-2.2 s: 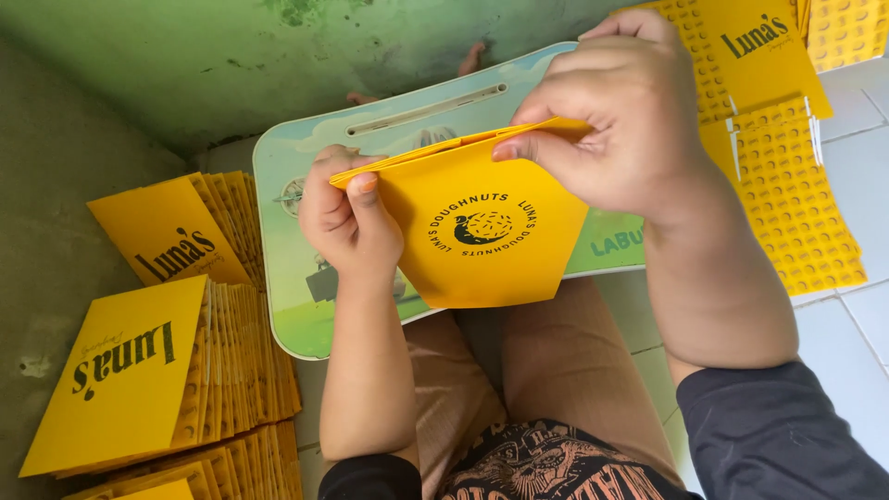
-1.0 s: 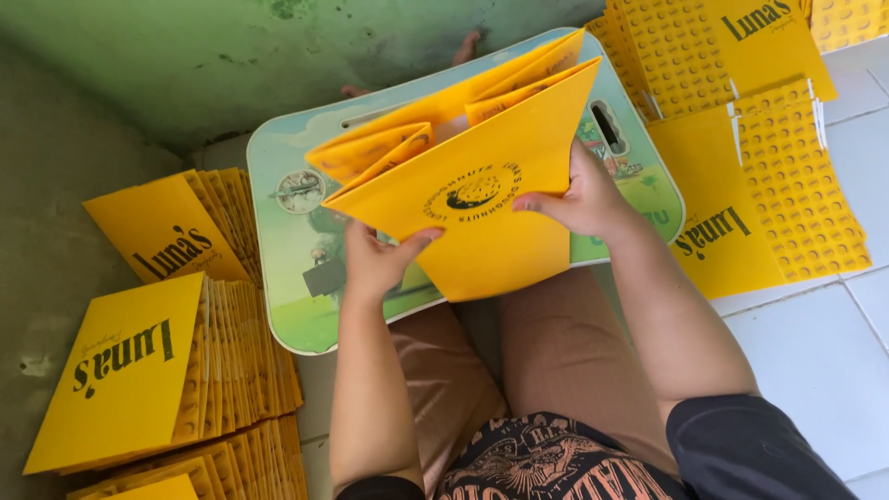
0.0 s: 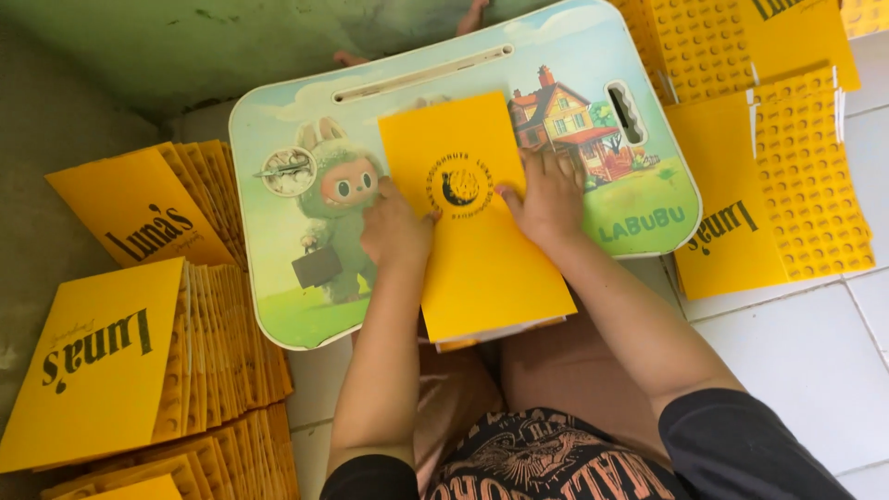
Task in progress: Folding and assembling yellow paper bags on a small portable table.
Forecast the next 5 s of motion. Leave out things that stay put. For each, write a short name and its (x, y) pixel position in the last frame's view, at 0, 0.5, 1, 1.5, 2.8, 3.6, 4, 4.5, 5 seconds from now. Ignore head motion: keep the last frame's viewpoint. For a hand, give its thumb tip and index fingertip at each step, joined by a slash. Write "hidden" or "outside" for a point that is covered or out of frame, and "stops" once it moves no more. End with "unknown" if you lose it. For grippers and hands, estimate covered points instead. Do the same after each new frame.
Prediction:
yellow paper bag with round doughnut logo: (474, 219) (480, 227) (483, 233) (485, 233) (494, 236) (488, 178) (493, 200) (500, 200) (489, 178)
left hand: (430, 217)/(385, 188) (467, 172)/(439, 134) (462, 187)/(434, 141) (470, 180)/(407, 135) (424, 190)/(368, 181) (410, 162)/(381, 151) (428, 200)/(410, 183) (446, 215)/(413, 173) (431, 214)/(413, 183)
right hand: (503, 192)/(523, 152) (499, 192)/(489, 173) (422, 189)/(431, 128) (463, 164)/(487, 110) (501, 179)/(522, 151) (536, 152)/(560, 83) (536, 178)/(551, 127) (544, 180)/(558, 134) (538, 184)/(549, 130)

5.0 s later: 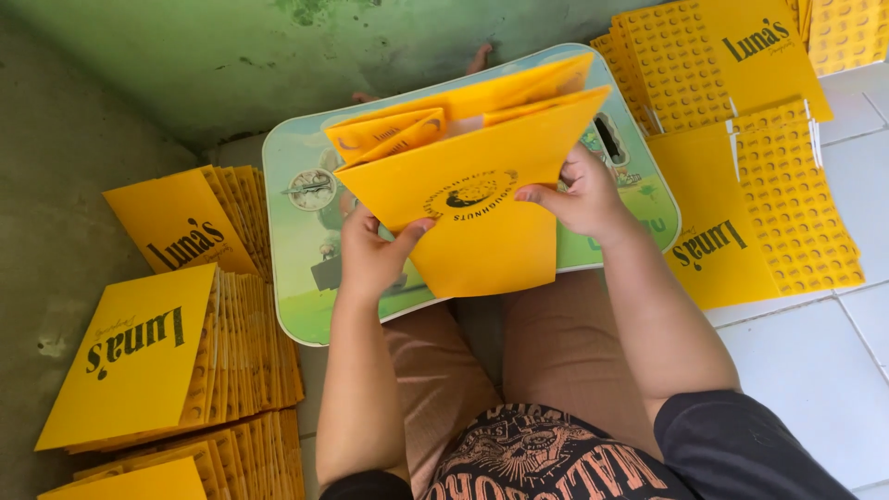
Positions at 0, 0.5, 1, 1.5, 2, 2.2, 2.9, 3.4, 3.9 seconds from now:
yellow paper bag with round doughnut logo: (479, 194) (472, 229) (477, 252) stops
left hand: (426, 228)/(409, 199) (423, 224)/(369, 188) (438, 249)/(454, 257) (423, 300)/(428, 261) (411, 289)/(427, 258) (415, 279)/(426, 258) stops
right hand: (524, 200)/(531, 151) (492, 210)/(505, 148) (509, 231)/(488, 242) (555, 254)/(519, 238) (537, 244)/(520, 229) (537, 241)/(518, 230) (532, 232)/(517, 230) stops

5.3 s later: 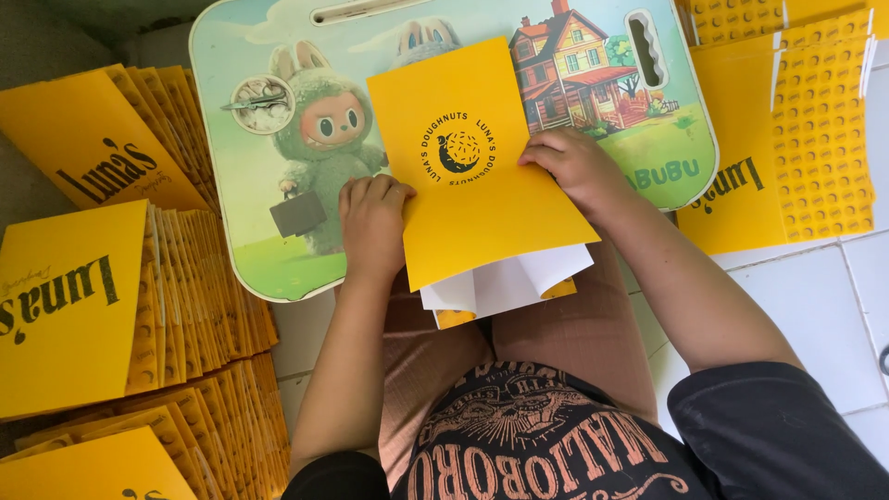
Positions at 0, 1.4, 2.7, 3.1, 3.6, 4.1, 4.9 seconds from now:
yellow paper bag with round doughnut logo: (472, 181) (456, 167) (451, 161) (457, 164) (460, 156) (450, 178) (453, 176)
left hand: (407, 201)/(412, 191) (386, 176)/(382, 161) (397, 181)/(377, 125) (376, 197)/(361, 131) (397, 152)/(377, 112) (392, 218)/(396, 217) (387, 249)/(395, 200)
right hand: (534, 163)/(524, 163) (541, 130)/(554, 102) (580, 187)/(584, 155) (553, 98)/(555, 63) (554, 112)/(552, 88) (525, 190)/(505, 190) (541, 216)/(509, 182)

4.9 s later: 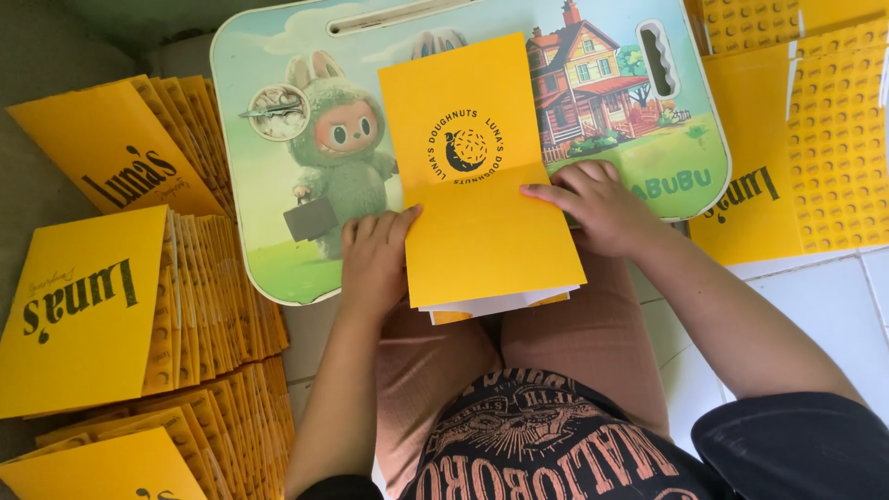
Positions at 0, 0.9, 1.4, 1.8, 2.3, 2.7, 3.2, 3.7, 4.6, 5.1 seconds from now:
left hand: (409, 252)/(418, 204) (407, 244)/(424, 218) (426, 265)/(422, 215) (414, 284)/(424, 221) (415, 221)/(409, 174) (407, 189)/(408, 184) (393, 215)/(373, 176) (380, 200)/(374, 183) (479, 149)/(464, 102) (464, 159)/(453, 128)
right hand: (562, 221)/(531, 187) (565, 212)/(532, 201) (557, 232)/(531, 201) (562, 231)/(535, 188) (547, 189)/(536, 170) (537, 152)/(533, 162) (560, 130)/(559, 119) (540, 131)/(548, 128) (555, 84)/(569, 63) (421, 114)/(413, 65)

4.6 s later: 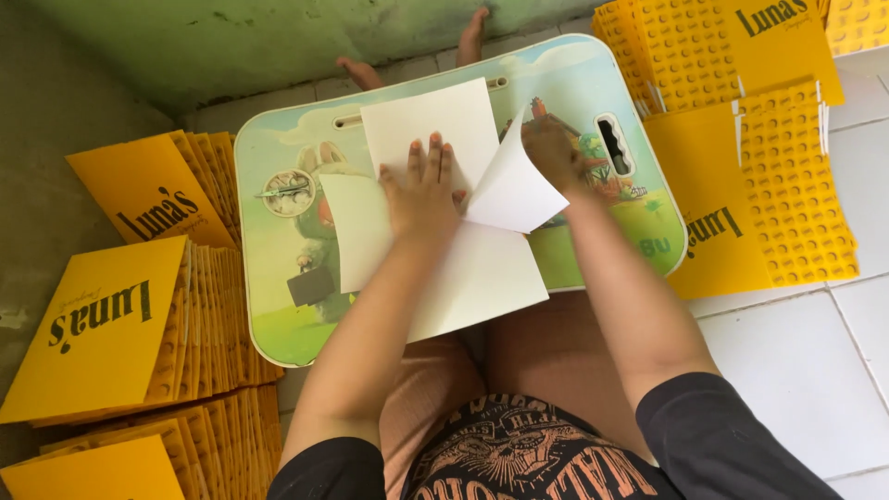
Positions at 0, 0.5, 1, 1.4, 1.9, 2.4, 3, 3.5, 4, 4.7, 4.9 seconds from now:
yellow paper bag with round doughnut logo: (451, 215) (443, 213) (444, 204) (449, 213) (448, 215) (451, 204) (444, 204) (445, 203) (437, 202) (451, 212) (451, 206)
left hand: (459, 190)/(445, 149) (447, 199)/(438, 171) (431, 177)/(418, 151) (417, 187)/(405, 155) (442, 206)/(406, 176) (465, 247)/(421, 210) (462, 246)/(425, 209) (465, 248)/(429, 214) (435, 277)/(401, 256) (456, 207)/(391, 164) (462, 199)/(394, 164)
right hand: (524, 134)/(536, 116) (405, 161)/(396, 120) (430, 166)/(438, 129) (443, 178)/(443, 145) (444, 209)/(448, 144) (412, 189)/(458, 139) (382, 170)/(432, 123) (441, 203)/(467, 156) (440, 196)/(463, 151) (464, 198)/(484, 143) (466, 190)/(508, 128)

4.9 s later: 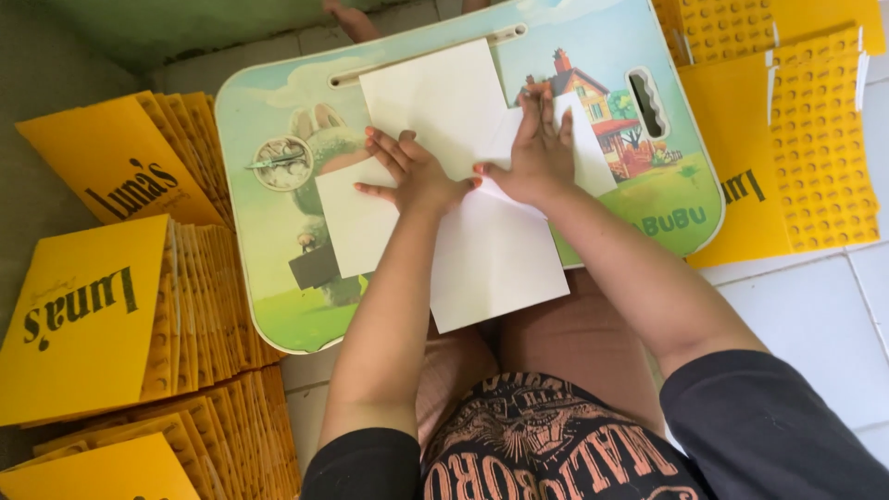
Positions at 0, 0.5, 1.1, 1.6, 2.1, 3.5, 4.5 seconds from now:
yellow paper bag with round doughnut logo: (467, 185) (464, 183) (461, 183) (461, 182) (457, 179) (445, 185) (449, 186)
left hand: (479, 177)/(404, 139) (475, 180)/(406, 148) (470, 175)/(409, 144) (469, 176)/(401, 141) (422, 149)/(394, 128) (497, 185)/(499, 163) (487, 207)/(473, 151)
right hand: (483, 167)/(530, 98) (508, 108)/(554, 86) (483, 182)/(536, 96) (532, 205)/(578, 129) (531, 201)/(544, 158) (534, 185)/(519, 164) (521, 214)/(514, 180)

